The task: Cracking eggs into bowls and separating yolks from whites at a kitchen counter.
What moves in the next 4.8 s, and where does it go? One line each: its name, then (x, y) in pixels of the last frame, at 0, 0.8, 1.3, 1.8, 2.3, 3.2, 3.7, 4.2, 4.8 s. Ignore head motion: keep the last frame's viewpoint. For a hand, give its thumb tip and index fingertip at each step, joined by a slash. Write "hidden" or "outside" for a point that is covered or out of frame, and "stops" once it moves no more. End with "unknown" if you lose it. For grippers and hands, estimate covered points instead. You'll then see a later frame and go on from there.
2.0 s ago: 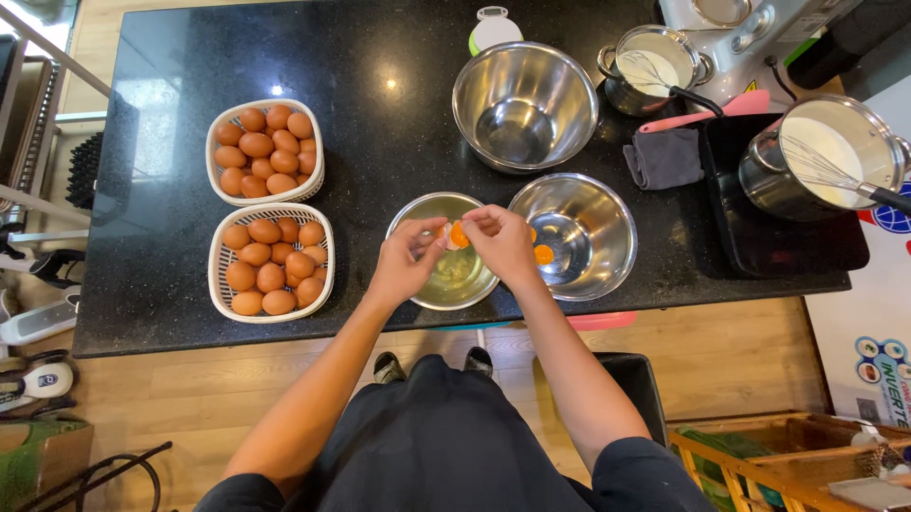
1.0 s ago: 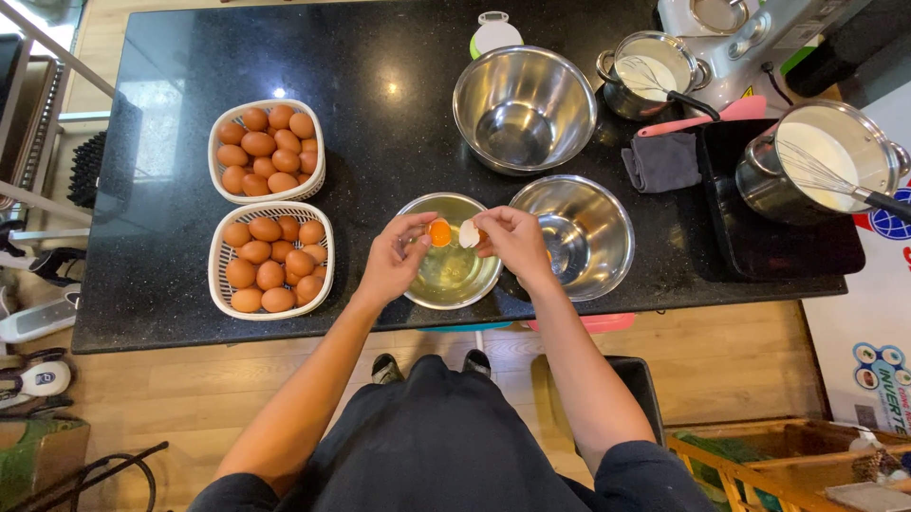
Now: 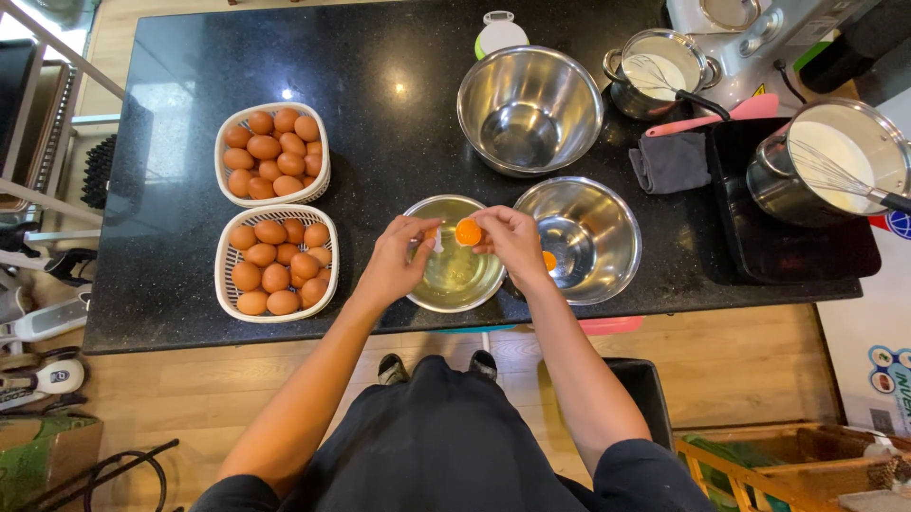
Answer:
brown egg: (460, 233) (455, 235) (459, 231) (596, 225) (601, 245) hidden hidden hidden hidden
brown egg: (270, 232) (270, 232) (270, 232) (270, 232) (270, 232) (327, 237) (361, 240) (478, 275) (441, 254)
left hand: (431, 243)/(438, 220) (438, 241)/(443, 220) (437, 234)/(443, 214) (534, 226)/(541, 206) (603, 252)/(607, 227) (287, 237)/(257, 228) (379, 245)/(351, 227) (422, 269)/(409, 255) (434, 268)/(433, 243)
right hand: (481, 216)/(470, 218) (466, 220)/(467, 218) (490, 220)/(492, 220) (619, 219)/(608, 217) (610, 241)/(597, 233) (547, 253)/(551, 248) (444, 284)/(449, 258) (481, 288)/(482, 258) (448, 257)/(455, 245)

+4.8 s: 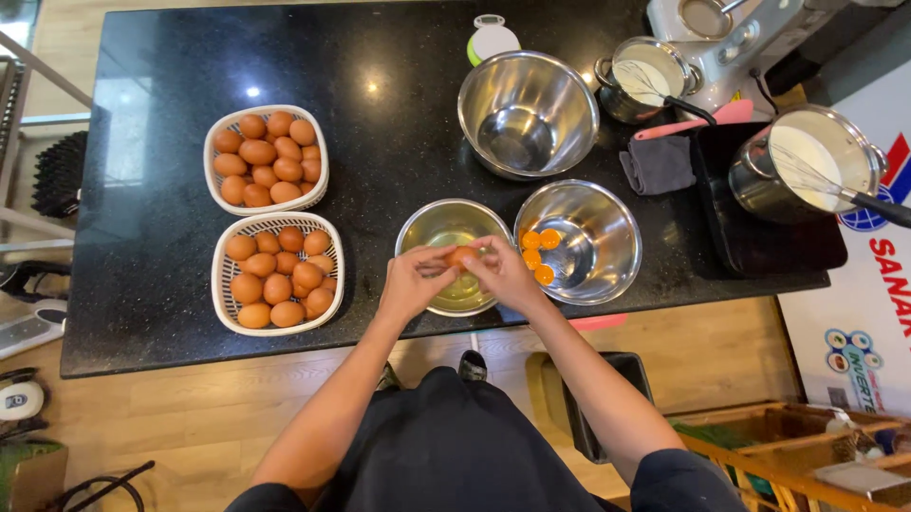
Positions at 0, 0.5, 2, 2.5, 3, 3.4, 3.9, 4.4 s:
brown egg: (461, 256) (452, 260) (466, 242) (464, 240) (461, 243) (464, 238) (459, 244) (466, 238)
left hand: (457, 270)/(456, 246) (447, 269)/(444, 252) (442, 252)/(438, 236) (448, 258)/(444, 234) stops
right hand: (466, 259)/(471, 247) (450, 274)/(450, 249) (488, 245)/(477, 232) (486, 239)/(482, 224) (472, 249)/(472, 227) (485, 241)/(487, 214) (473, 252)/(479, 234) (480, 245)/(488, 226)

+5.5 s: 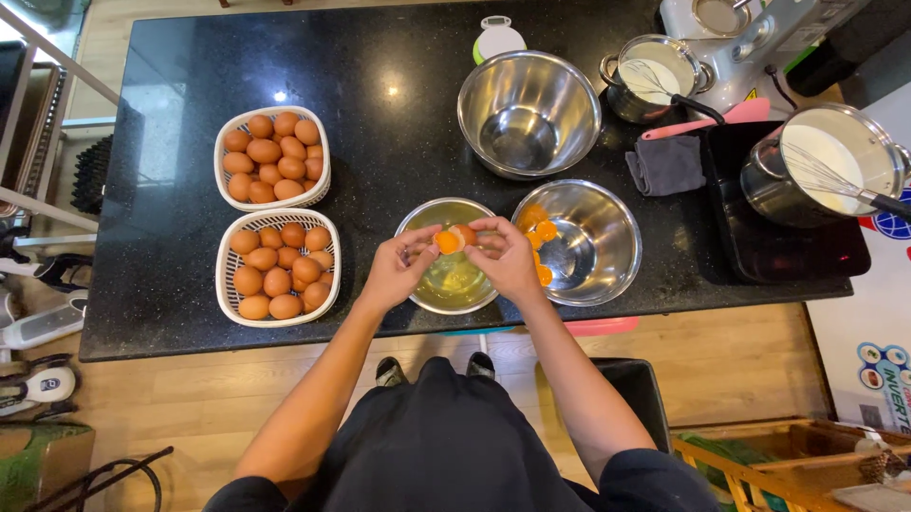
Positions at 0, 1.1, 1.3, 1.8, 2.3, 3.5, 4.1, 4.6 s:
brown egg: (454, 239) (542, 238) (556, 238) (607, 271) hidden hidden hidden hidden
brown egg: (248, 280) (248, 280) (248, 280) (248, 280) hidden (484, 274) (450, 265) (451, 262)
left hand: (437, 251)/(440, 229) (454, 258)/(454, 232) (491, 251)/(492, 226) (582, 285)/(596, 234) (255, 265)/(221, 262) (432, 275)/(422, 257) (444, 277)/(442, 253) (445, 270)/(443, 252)
right hand: (467, 250)/(473, 226) (543, 240)/(553, 224) (551, 239)/(562, 230) (631, 271)/(613, 257) (708, 356)/(722, 347) (486, 293)/(481, 264) (446, 278)/(454, 258) (446, 274)/(450, 252)

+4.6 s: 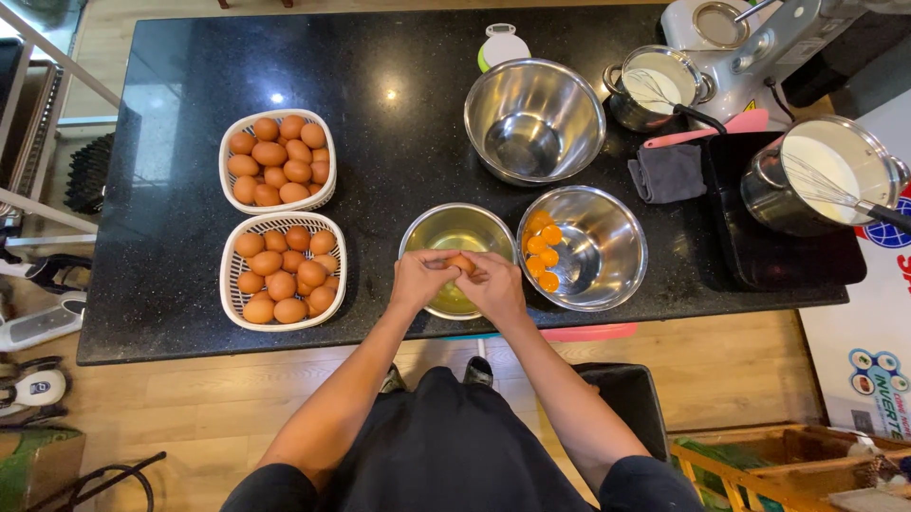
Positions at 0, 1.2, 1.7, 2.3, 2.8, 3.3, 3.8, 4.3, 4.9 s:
brown egg: (460, 263) (468, 243) (463, 246) (468, 249) (471, 242) (472, 225) (465, 230) (456, 233) (454, 234)
left hand: (456, 270)/(454, 252) (442, 251)/(444, 234) (447, 253)/(444, 232) (457, 257)/(459, 232) (460, 251)/(466, 226) (456, 233)/(454, 209) (455, 239)/(449, 218) (444, 241)/(439, 219) (437, 240)/(432, 219)
right hand: (458, 273)/(462, 252) (503, 248)/(501, 227) (486, 254)/(480, 235) (489, 251)/(482, 236) (493, 242)/(485, 228) (496, 231)/(490, 214) (484, 236)/(482, 214) (483, 250)/(478, 229) (480, 242)/(476, 224)

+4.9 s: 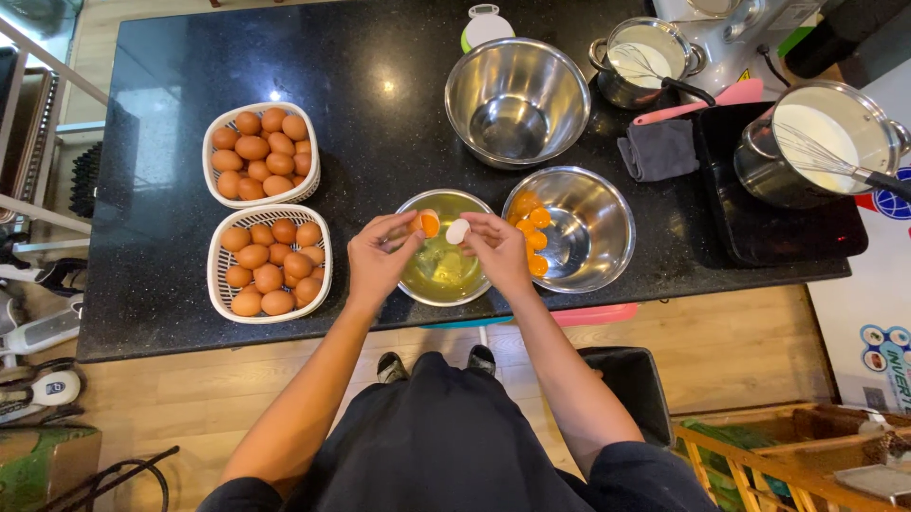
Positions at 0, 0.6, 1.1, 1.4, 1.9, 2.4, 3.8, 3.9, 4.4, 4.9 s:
brown egg: (441, 228) (451, 229) (589, 222) (568, 224) (700, 333) hidden hidden hidden hidden hidden
brown egg: (298, 265) (298, 265) (298, 265) (298, 265) (298, 265) hidden (444, 258) (440, 255) (443, 257) (442, 249)
left hand: (421, 234)/(415, 213) (419, 230)/(419, 219) (540, 223)/(543, 202) (571, 225)/(563, 204) (466, 239)/(460, 216) (308, 259)/(282, 257) (439, 270)/(437, 246) (432, 268)/(431, 245) (429, 268)/(429, 247) (426, 259)/(425, 240)
right hand: (468, 234)/(463, 216) (482, 230)/(477, 216) (601, 224)/(602, 209) (583, 232)/(578, 219) (709, 337)/(697, 317) (619, 282)/(642, 262) (445, 255)/(455, 245) (441, 259)/(450, 249) (440, 264)/(442, 246) (457, 248)/(451, 235)

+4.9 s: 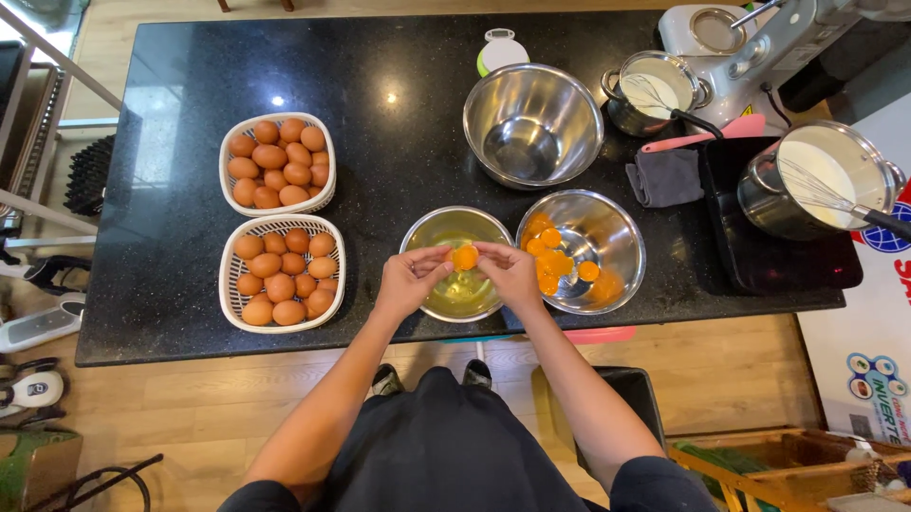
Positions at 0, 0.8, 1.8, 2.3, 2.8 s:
left hand: (450, 267)/(450, 249) (446, 249)/(445, 228) (440, 251)/(439, 231) (450, 253)/(451, 229) (440, 247)/(442, 225)
right hand: (479, 258)/(473, 245) (483, 245)/(483, 230) (479, 247)/(485, 227) (473, 247)/(477, 233) (480, 247)/(485, 230)

